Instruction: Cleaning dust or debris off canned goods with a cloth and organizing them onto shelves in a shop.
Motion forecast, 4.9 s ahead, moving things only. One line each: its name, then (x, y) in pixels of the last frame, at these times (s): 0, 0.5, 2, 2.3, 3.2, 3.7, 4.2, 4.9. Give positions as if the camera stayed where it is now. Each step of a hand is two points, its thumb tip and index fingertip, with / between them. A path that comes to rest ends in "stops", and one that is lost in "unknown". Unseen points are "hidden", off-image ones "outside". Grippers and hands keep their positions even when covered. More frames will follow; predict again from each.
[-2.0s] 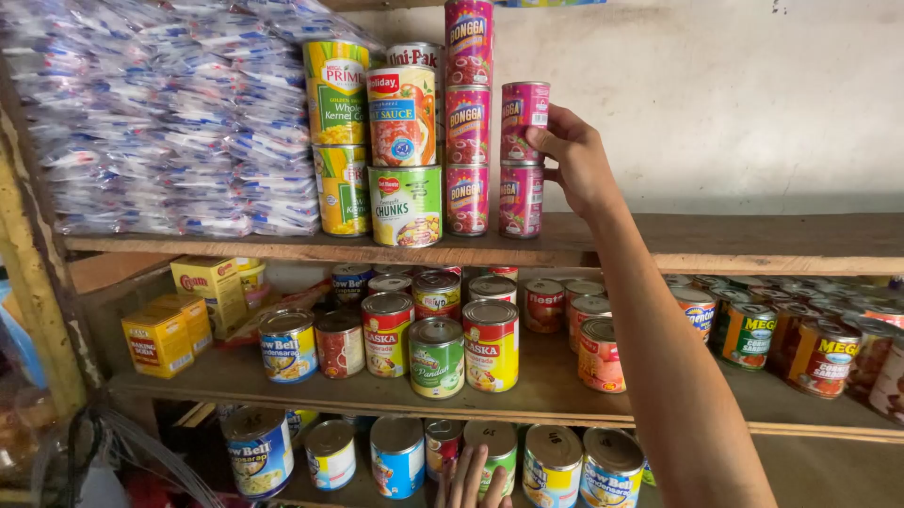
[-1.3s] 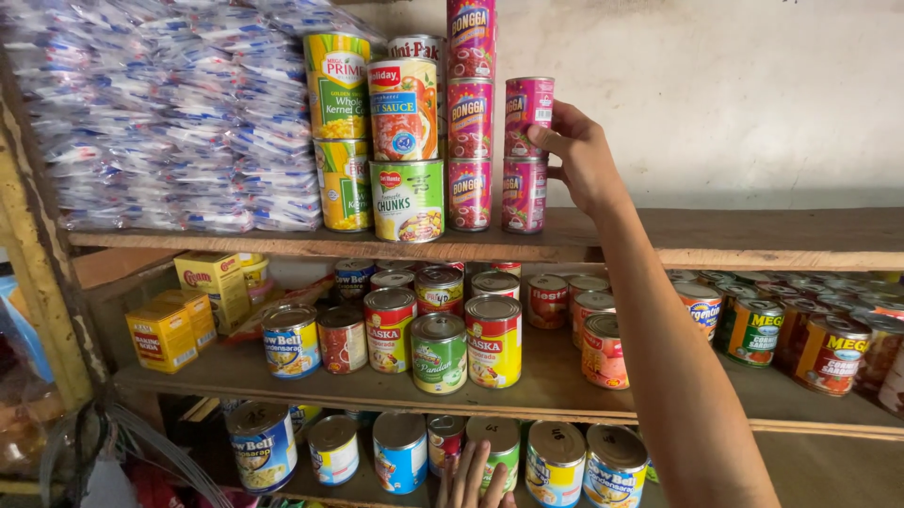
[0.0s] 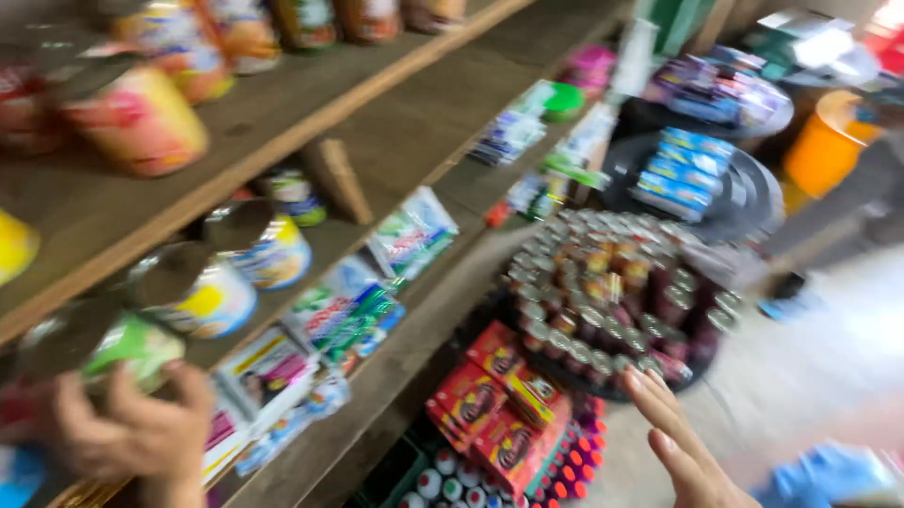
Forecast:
pink Bongga can: hidden hidden (743, 278) (743, 278) (746, 243) (749, 240) (779, 207) (845, 160)
pale lilac cloth: (723, 264) (723, 264) (723, 264) (723, 264) (745, 232) (793, 192) (774, 206) (804, 199)
left hand: (161, 376)/(125, 376) (427, 465)/(400, 447) (774, 460)/(760, 447) (727, 381)/(722, 380) (727, 299)/(695, 281) (724, 291)/(696, 286) (738, 261)/(723, 261) (773, 209)/(763, 206)
right hand: outside/(663, 411) outside/(770, 499) outside outside (758, 228)/(750, 219) (812, 185)/(808, 174) (809, 201)/(803, 183) (812, 196)/(775, 189)

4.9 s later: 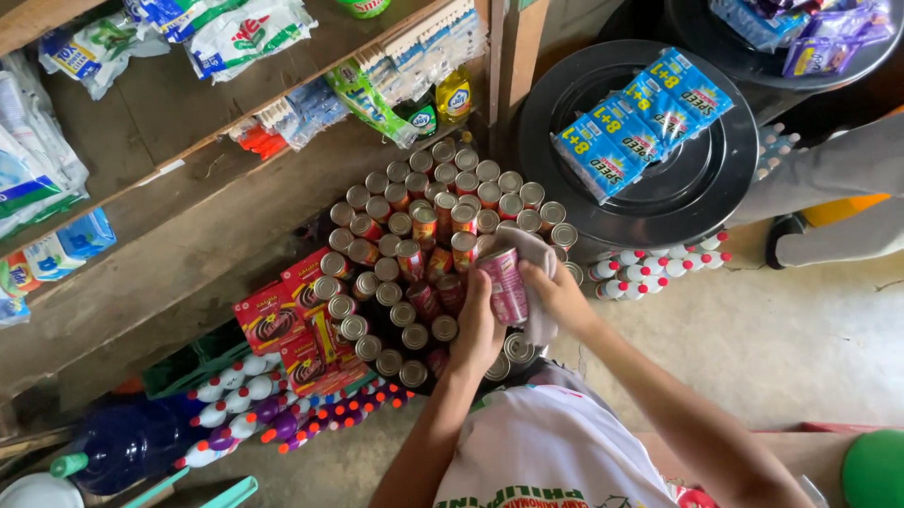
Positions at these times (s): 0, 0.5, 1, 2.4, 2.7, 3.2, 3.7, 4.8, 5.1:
pink Bongga can: (504, 286) (503, 289) (501, 296) (508, 302) (508, 302) (480, 294) (498, 293) (467, 284) (465, 275)
pale lilac cloth: (534, 275) (534, 283) (528, 271) (543, 279) (532, 278) (511, 283) (510, 258) (486, 298) (506, 277)
left hand: (478, 275)/(497, 256) (477, 272)/(504, 263) (492, 286)/(504, 271) (522, 298)/(497, 267) (525, 310)/(501, 266) (500, 303)/(485, 260) (514, 313)/(502, 272) (446, 268)/(488, 259) (450, 271)/(480, 252)
right hand: (521, 285)/(516, 242) (514, 292)/(522, 238) (516, 291)/(515, 260) (544, 292)/(534, 276) (522, 296)/(518, 254) (522, 315)/(500, 270) (498, 263)/(486, 242) (502, 333)/(475, 283) (507, 313)/(494, 258)

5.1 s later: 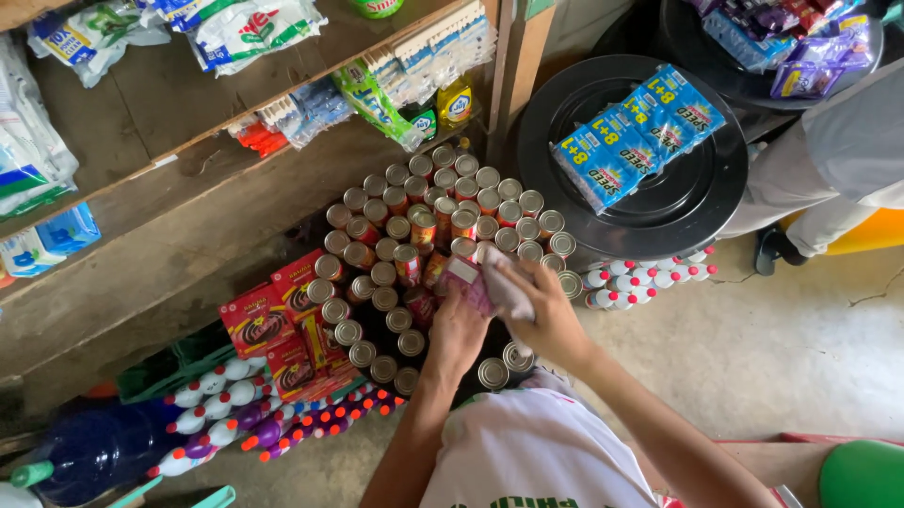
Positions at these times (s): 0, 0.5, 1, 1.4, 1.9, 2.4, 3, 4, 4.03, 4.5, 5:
pink Bongga can: (468, 285) (471, 299) (465, 314) (462, 323) (449, 345) (438, 368) (456, 332) (513, 294) (515, 291) (525, 298) (485, 331)
pale lilac cloth: (506, 289) (502, 299) (491, 307) (489, 314) (481, 344) (469, 374) (479, 321) (509, 266) (508, 265) (502, 274) (482, 318)
left hand: (446, 284)/(476, 266) (449, 291)/(466, 269) (482, 329)/(461, 285) (472, 338)/(455, 299) (439, 341)/(442, 308) (465, 391)/(431, 348) (439, 322)/(463, 305) (502, 284)/(509, 279) (511, 283)/(513, 278) (538, 317)/(514, 275) (494, 320)/(487, 293)
right hand: (504, 326)/(494, 271) (491, 305)/(492, 268) (504, 348)/(482, 304) (489, 343)/(475, 290) (480, 322)/(455, 324) (465, 352)/(453, 349) (474, 333)/(479, 294) (533, 258)/(518, 250) (535, 255)/(518, 252) (513, 257)/(485, 268) (500, 328)/(487, 282)

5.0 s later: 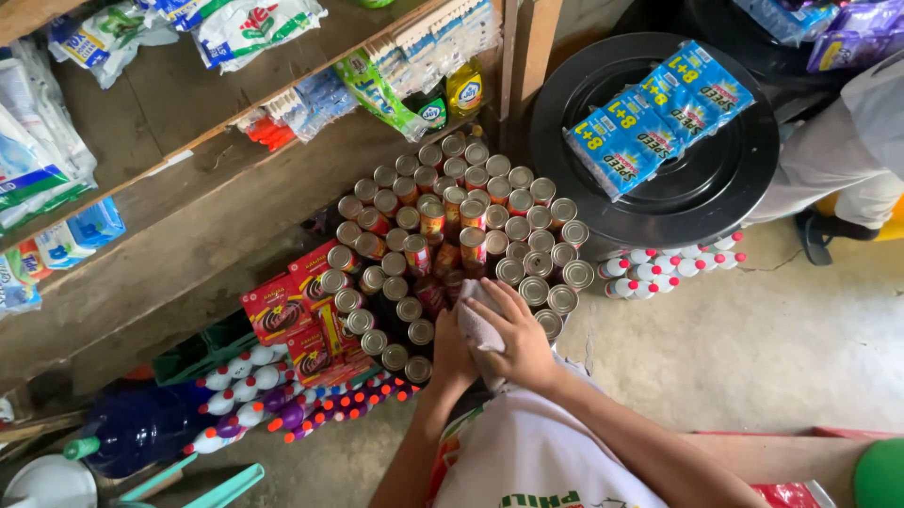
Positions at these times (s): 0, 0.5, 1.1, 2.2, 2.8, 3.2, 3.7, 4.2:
pink Bongga can: (477, 339) (489, 310) (492, 329) (415, 333) (188, 497) outside outside outside
pale lilac cloth: (480, 322) (540, 266) (495, 259) (495, 259) (495, 259) (495, 259) hidden hidden
left hand: (488, 328)/(480, 301) (495, 326)/(493, 293) (485, 333)/(493, 305) (409, 358)/(387, 318) outside/(178, 501) outside outside outside
right hand: (489, 340)/(474, 295) (514, 303)/(518, 257) (651, 231)/(596, 232) (433, 341)/(408, 323) outside/(188, 473) outside outside outside

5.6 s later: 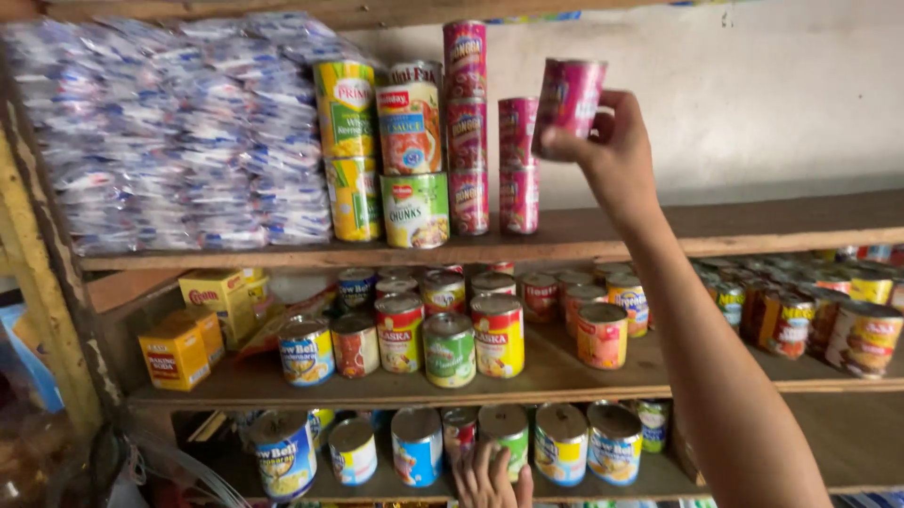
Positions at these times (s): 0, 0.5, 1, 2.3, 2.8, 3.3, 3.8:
pink Bongga can: (568, 109) (534, 47) (525, 55) (518, 56) (513, 65) stops
right hand: (545, 138)/(584, 102) (521, 60)/(548, 44) (512, 66)/(538, 57) (508, 76)/(529, 61) (501, 106)/(526, 87) (513, 195)/(531, 186) (521, 188)/(524, 175)

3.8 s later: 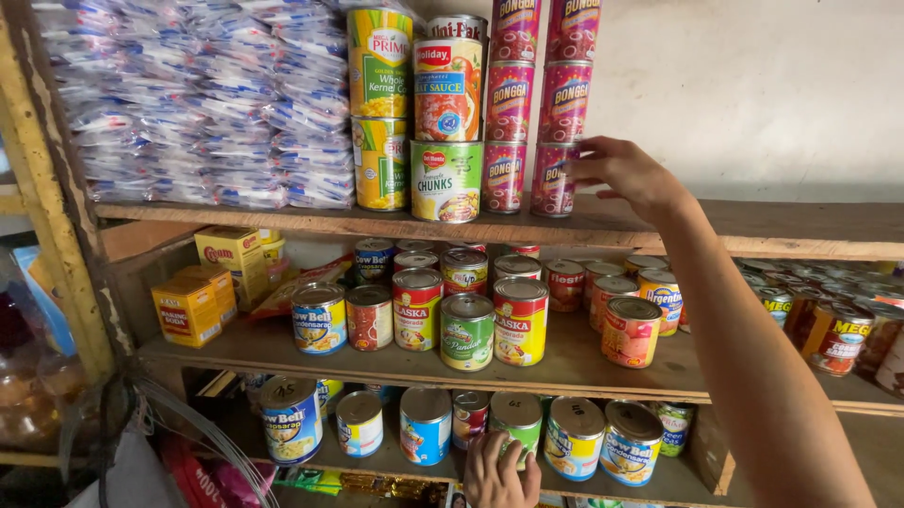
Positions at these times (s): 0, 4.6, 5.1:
left hand: (528, 459)/(514, 442) outside unknown
right hand: (565, 165)/(566, 151) outside outside

